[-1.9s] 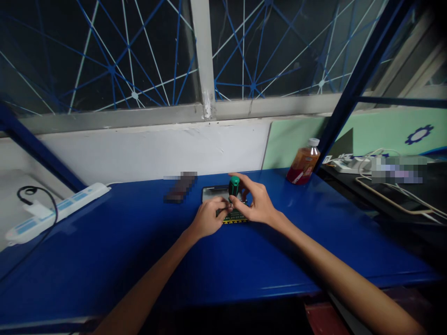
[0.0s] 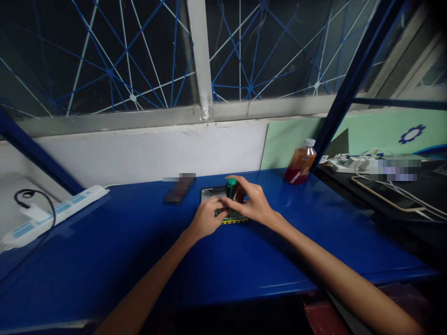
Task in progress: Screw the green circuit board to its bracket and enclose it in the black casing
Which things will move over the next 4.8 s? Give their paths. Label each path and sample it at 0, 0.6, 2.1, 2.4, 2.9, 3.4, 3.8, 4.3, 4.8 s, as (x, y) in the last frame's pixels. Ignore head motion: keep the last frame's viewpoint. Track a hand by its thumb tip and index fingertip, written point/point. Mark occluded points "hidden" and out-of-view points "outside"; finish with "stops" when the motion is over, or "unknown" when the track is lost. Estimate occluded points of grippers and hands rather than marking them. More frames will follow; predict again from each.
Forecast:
green and black screwdriver: (230, 193) (230, 191) (232, 192) (234, 189) (260, 171) (256, 174) (254, 177) (256, 172) (250, 176)
left hand: (230, 210)/(232, 211) (229, 210)/(234, 210) (229, 209)/(234, 212) (231, 210)/(235, 207) (232, 210)/(236, 207) (233, 213)/(237, 209) (233, 212)/(237, 211) (234, 214)/(238, 211) (239, 219)/(239, 214)
right hand: (226, 199)/(226, 180) (229, 199)/(226, 181) (222, 198)/(234, 195) (226, 194)/(237, 194) (254, 172)/(261, 176) (253, 178)/(258, 180) (250, 180)/(256, 182) (250, 175)/(259, 179) (240, 178)/(249, 184)

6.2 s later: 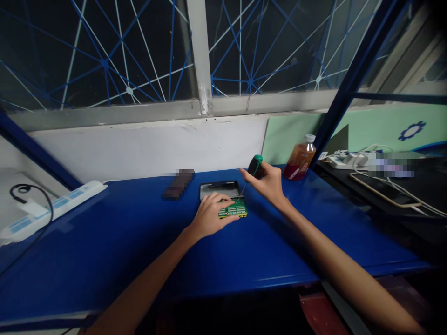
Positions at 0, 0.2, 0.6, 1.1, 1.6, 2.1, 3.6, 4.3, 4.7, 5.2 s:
green and black screwdriver: (253, 168) (252, 170) (248, 172) (248, 173) (245, 174) (242, 176) (241, 174) (241, 172) stops
left hand: (238, 218)/(237, 204) (239, 221)/(237, 208) (235, 217)/(237, 208) (237, 219)/(237, 208) (234, 211)/(234, 205) (241, 192)/(242, 190) (242, 190)/(243, 191) (241, 191)/(243, 189) stops
right hand: (243, 171)/(254, 177) (242, 171)/(255, 177) (239, 174)/(251, 179) (239, 174)/(250, 179) (235, 178)/(246, 180) (231, 179)/(246, 180) (236, 178)/(237, 164) (236, 178)/(240, 160) (242, 178)/(240, 156) (240, 177)/(239, 156)

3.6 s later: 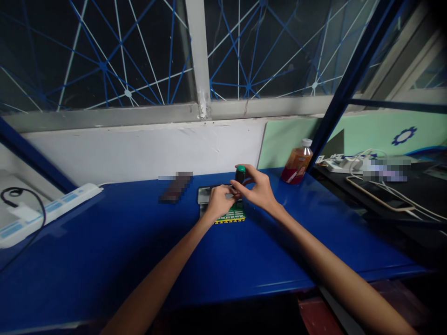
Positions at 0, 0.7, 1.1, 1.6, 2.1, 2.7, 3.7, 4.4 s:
right hand: (235, 182)/(236, 168) (235, 182)/(238, 163) stops

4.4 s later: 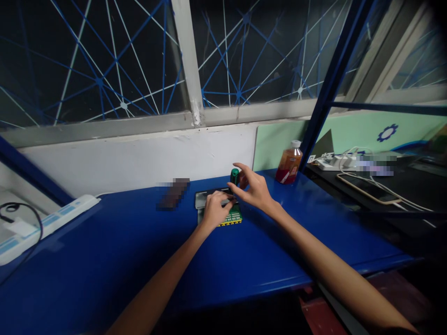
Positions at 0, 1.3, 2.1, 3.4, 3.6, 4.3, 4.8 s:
green and black screwdriver: (234, 180) (233, 179) (232, 179) (234, 180) (242, 173) (246, 177) (249, 170)
left hand: (234, 201)/(236, 199) (232, 201)/(237, 198) (232, 199)/(237, 198) (232, 200)/(238, 198) (232, 197)/(236, 194) (248, 217)/(246, 212) (245, 210)/(244, 209)
right hand: (232, 184)/(234, 165) (233, 185)/(232, 166) (233, 186)/(232, 164) (228, 186)/(233, 166) (235, 177)/(242, 161) (241, 181)/(246, 174) (242, 173)/(248, 171)

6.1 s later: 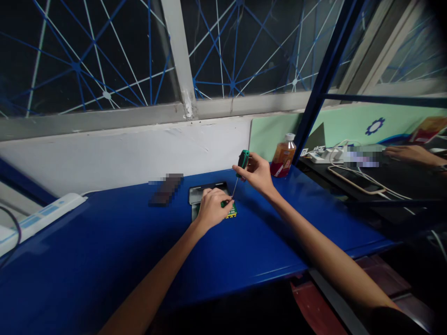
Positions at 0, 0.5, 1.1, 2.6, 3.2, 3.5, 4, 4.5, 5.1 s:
green and black screwdriver: (242, 163) (242, 163) (208, 173) (196, 174) (195, 176) (196, 176) (196, 175) (197, 177) (196, 172)
left hand: (233, 200)/(233, 203) (234, 199)/(233, 202) (203, 196)/(206, 193) (202, 198)/(204, 197) stops
right hand: (234, 167)/(240, 162) (234, 167)/(240, 160) (201, 180)/(210, 174) (187, 177)/(187, 161) (197, 180)/(183, 168) (199, 182)/(186, 174) (190, 183)/(188, 173) (196, 184)/(184, 174) (196, 179)/(184, 170)

